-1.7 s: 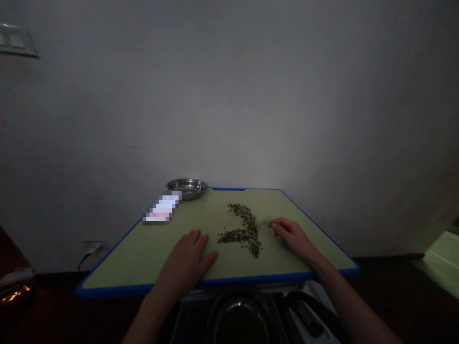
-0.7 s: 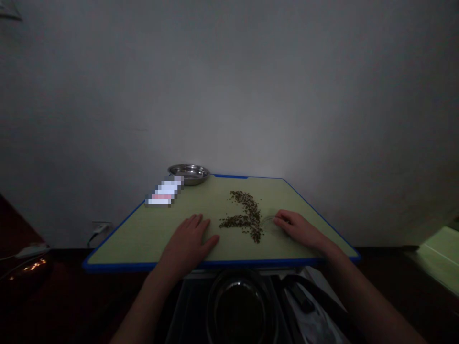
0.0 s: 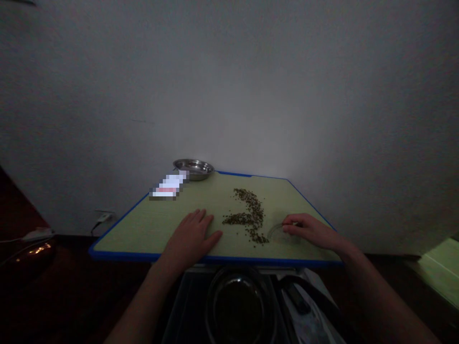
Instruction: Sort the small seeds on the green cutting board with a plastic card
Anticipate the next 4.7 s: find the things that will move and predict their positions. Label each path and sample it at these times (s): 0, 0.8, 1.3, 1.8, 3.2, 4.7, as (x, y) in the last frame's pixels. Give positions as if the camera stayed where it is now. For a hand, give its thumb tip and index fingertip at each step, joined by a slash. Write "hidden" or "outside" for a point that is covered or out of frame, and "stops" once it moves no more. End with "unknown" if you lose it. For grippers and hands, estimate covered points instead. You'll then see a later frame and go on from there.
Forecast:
clear semicircular plastic card: (282, 233) (268, 211) (279, 226) (272, 227) (267, 241) (240, 232)
right hand: (282, 228)/(286, 236) (266, 206)/(270, 214) (281, 221)/(280, 226) (272, 223)/(271, 226) (265, 233)/(266, 238) (242, 224)/(241, 227)

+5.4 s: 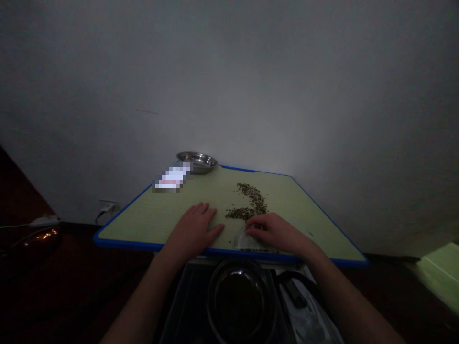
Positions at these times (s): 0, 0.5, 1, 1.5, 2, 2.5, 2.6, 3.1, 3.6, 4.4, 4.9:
clear semicircular plastic card: (248, 241) (249, 241) (270, 223) (268, 240) (259, 247) (238, 227) (237, 231) (241, 239) (273, 227) (269, 209) (249, 211)
right hand: (248, 232)/(246, 234) (249, 231)/(247, 237) (266, 220)/(266, 227) (268, 228)/(268, 235) (259, 236)/(258, 243) (241, 220)/(240, 225) (238, 222)/(237, 227) (241, 230)/(242, 237) (273, 217)/(276, 225) (268, 201)/(272, 210) (249, 205)/(252, 211)

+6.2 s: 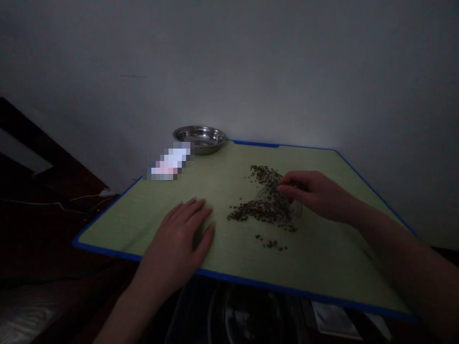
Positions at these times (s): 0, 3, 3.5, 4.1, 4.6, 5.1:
clear semicircular plastic card: (277, 201) (283, 208) (283, 208) (283, 208) (283, 206) (276, 237)

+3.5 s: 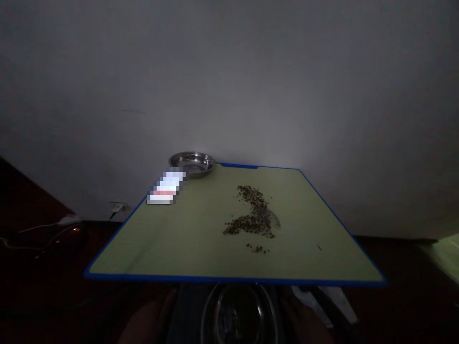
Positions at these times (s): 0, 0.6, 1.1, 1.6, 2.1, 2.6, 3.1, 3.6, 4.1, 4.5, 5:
clear semicircular plastic card: (267, 220) (267, 220) (267, 217) (263, 242) (254, 214) (253, 208) (252, 206) (257, 202) (255, 205) (230, 230) (249, 200)
pile of small dark seeds: (254, 214) (254, 214) (254, 214) (254, 214) (246, 209) (245, 205) (245, 202) (247, 204) (246, 203) (250, 204) (249, 199)
left hand: (188, 302)/(187, 286) (212, 197)/(204, 212) (222, 181)/(219, 190) (222, 182)/(220, 192) (219, 180)/(217, 189) (218, 179)/(216, 189) (216, 180)/(215, 189) (218, 178)/(216, 189) stops

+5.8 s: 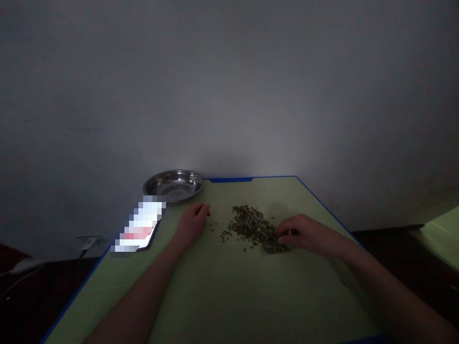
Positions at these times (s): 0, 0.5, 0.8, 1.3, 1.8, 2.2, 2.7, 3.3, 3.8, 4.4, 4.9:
clear semicircular plastic card: (276, 243) (262, 219) (255, 216) (253, 223) (273, 216) (289, 256) (272, 249) (267, 247) (249, 255) (242, 257) (239, 272)
pile of small dark seeds: (251, 226) (248, 221) (244, 223) (247, 235) (251, 232) (251, 233) (249, 234) (247, 232) (243, 230) (243, 228) (246, 228)
right hand: (280, 239)/(279, 246) (260, 214)/(258, 216) (253, 213)/(249, 214) (260, 220)/(256, 223) (276, 215)/(276, 218) (293, 250)/(282, 248) (272, 246)/(266, 251) (265, 242)/(261, 247) (252, 245)/(249, 252) (243, 245)/(240, 250) (241, 259)/(237, 264)

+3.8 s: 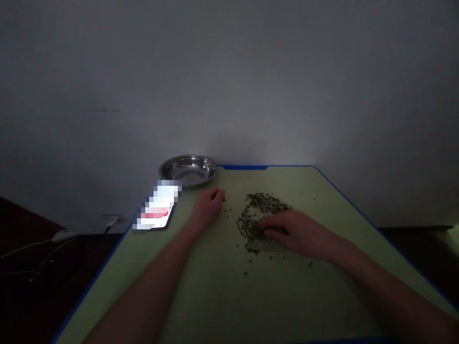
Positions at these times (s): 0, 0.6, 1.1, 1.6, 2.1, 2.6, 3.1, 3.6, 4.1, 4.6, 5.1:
clear semicircular plastic card: (265, 241) (258, 242) (255, 256) (314, 240) (302, 254) (258, 250) (239, 281) (274, 263) (282, 276) (268, 303) (272, 322)
pile of small dark seeds: (260, 216) (260, 214) (264, 214) (267, 217) (269, 218) (268, 214) (273, 216) (268, 217) stops
right hand: (268, 232)/(265, 238) (259, 231)/(256, 235) (258, 244)/(253, 249) (316, 232)/(310, 235) (304, 243)/(301, 250) (260, 240)/(255, 242) (236, 263)/(228, 268) (275, 251)/(271, 255) (282, 262)/(279, 268) (261, 288)/(258, 290) (266, 309)/(262, 312)

